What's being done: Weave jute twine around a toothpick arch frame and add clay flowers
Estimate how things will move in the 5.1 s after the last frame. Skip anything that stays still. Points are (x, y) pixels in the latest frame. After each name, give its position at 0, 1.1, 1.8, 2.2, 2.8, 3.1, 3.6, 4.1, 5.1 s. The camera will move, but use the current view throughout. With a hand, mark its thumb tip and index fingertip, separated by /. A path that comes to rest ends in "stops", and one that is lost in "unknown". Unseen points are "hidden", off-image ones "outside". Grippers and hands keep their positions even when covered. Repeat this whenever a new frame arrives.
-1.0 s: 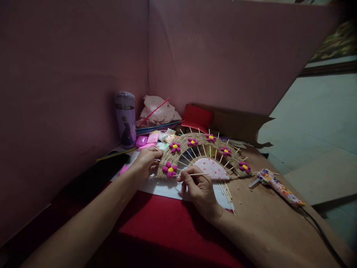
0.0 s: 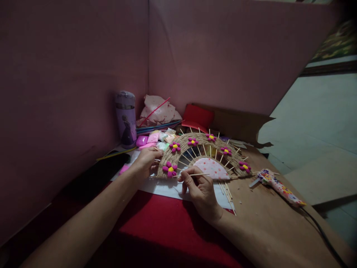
thin wooden skewer: (192, 175) (200, 173) stops
left hand: (167, 153)/(164, 154) (171, 175)/(168, 175) (171, 174)/(167, 177) (167, 174)/(164, 177) (170, 174)/(170, 176) (172, 178)/(174, 181) (168, 179)/(174, 179) (174, 181)/(177, 174) (171, 182)/(177, 177)
right hand: (184, 173)/(182, 180) (191, 172)/(189, 179) stops

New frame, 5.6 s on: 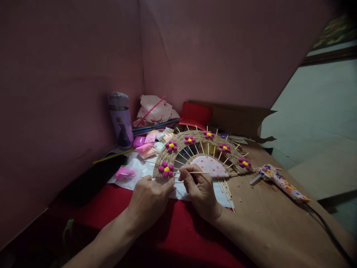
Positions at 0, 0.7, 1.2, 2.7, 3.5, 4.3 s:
thin wooden skewer: (192, 173) (191, 173) (189, 175) (186, 180) (190, 178) (191, 176)
left hand: (173, 187)/(175, 180) (172, 186)/(171, 187) (172, 186)/(169, 190) (169, 187)/(168, 192) stops
right hand: (183, 171)/(180, 177) (182, 172)/(179, 174) (180, 175)/(175, 175) (177, 178)/(172, 179) (180, 177)/(175, 178) (180, 176)/(176, 177)

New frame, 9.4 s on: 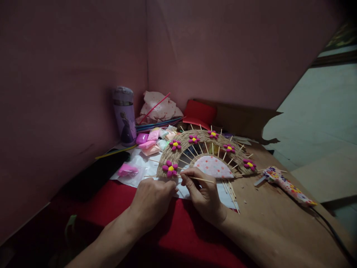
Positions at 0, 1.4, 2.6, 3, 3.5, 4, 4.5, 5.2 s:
thin wooden skewer: (196, 178) (195, 181) (198, 176) (199, 175) (198, 171) (200, 172) hidden hidden
left hand: (173, 187)/(171, 192) (170, 190)/(170, 193) (173, 189)/(171, 193) (173, 189)/(171, 194) (176, 187)/(173, 191) (179, 166)/(180, 164) (194, 144)/(194, 156) (160, 149)/(160, 155)
right hand: (184, 177)/(180, 178) (183, 179)/(178, 182) (188, 175)/(182, 177) (189, 174)/(184, 177) (190, 169)/(185, 169) (196, 165)/(188, 162) (192, 171)/(185, 160) (178, 184)/(173, 173)

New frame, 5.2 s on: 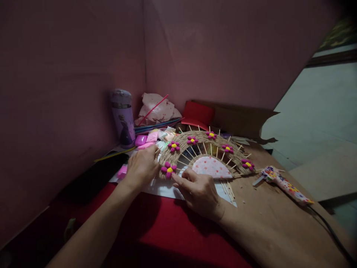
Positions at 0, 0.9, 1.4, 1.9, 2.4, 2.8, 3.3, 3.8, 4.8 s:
right hand: (177, 185)/(171, 175) (179, 182)/(173, 176) (179, 184)/(171, 174) (180, 181)/(180, 185) (179, 184)/(176, 184) (177, 185)/(173, 183) (178, 185)/(174, 182) (179, 181)/(174, 177) (177, 177)/(176, 178)

